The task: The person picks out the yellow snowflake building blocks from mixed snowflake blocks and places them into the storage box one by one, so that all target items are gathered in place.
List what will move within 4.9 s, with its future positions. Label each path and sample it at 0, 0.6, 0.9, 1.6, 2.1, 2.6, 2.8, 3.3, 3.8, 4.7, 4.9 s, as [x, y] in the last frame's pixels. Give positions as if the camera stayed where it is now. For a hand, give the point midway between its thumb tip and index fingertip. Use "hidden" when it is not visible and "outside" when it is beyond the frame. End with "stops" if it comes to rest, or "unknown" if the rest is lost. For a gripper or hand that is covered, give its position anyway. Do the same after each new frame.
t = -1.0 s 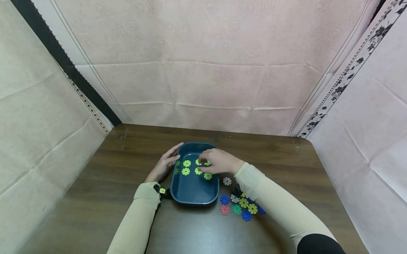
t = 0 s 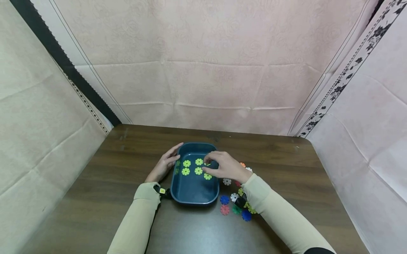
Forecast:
right hand: [202, 167] [209, 169] [219, 165] [245, 167] [254, 180] [248, 185] [248, 184] [249, 184] [249, 183] stops

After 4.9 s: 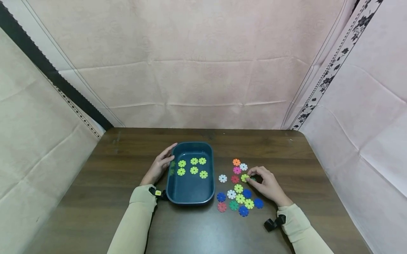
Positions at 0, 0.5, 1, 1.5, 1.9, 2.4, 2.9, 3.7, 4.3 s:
yellow snowflake block: [245, 178] [246, 175] [230, 168] [200, 174] [188, 180] [181, 178] [182, 178] [180, 183] [180, 183]
right hand: [246, 178] [247, 176] [231, 168] [199, 173] [186, 177] [178, 174] [179, 176] [178, 175] [183, 168]

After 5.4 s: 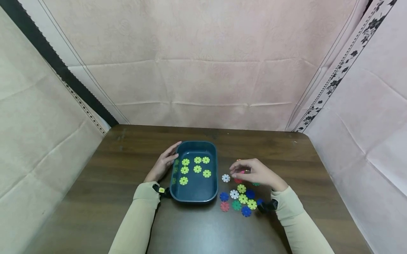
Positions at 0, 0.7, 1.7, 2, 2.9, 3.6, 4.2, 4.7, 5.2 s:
yellow snowflake block: [242, 188] [242, 188] [242, 188] [243, 187] [244, 187] [244, 187] [238, 178] [203, 176] [196, 180]
right hand: [231, 174] [244, 186] [242, 189] [243, 187] [244, 185] [244, 185] [238, 178] [203, 175] [192, 178]

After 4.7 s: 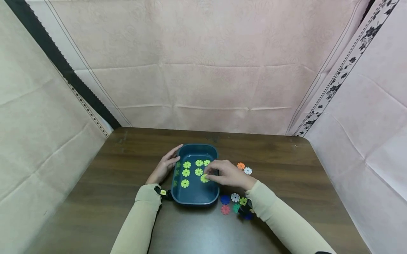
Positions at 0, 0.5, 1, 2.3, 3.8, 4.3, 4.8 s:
yellow snowflake block: [205, 179] [197, 182] stops
right hand: [204, 177] [194, 181] [192, 180] [202, 177] [239, 196] [242, 201] [242, 199]

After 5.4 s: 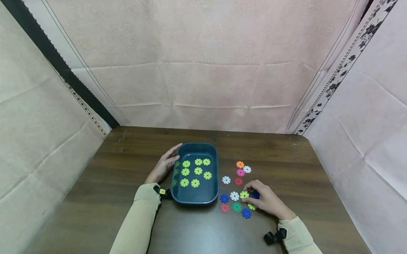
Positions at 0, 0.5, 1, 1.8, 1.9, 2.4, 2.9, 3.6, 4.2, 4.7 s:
yellow snowflake block: [244, 195] [245, 193] [245, 193] [245, 193] [245, 193] [232, 183] [207, 180] stops
right hand: [242, 196] [243, 193] [243, 192] [243, 192] [243, 192] [231, 182] [203, 178] [201, 178] [206, 170] [215, 169]

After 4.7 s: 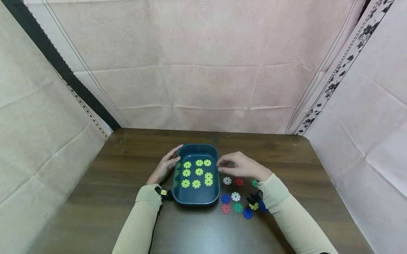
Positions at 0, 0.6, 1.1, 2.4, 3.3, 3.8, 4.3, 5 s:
yellow snowflake block: [254, 205] [254, 205] [254, 205] [254, 205] [252, 202] [251, 198] stops
right hand: [216, 170] [225, 173] [235, 178] [253, 200] [254, 198] [252, 199] [254, 195] [254, 195]

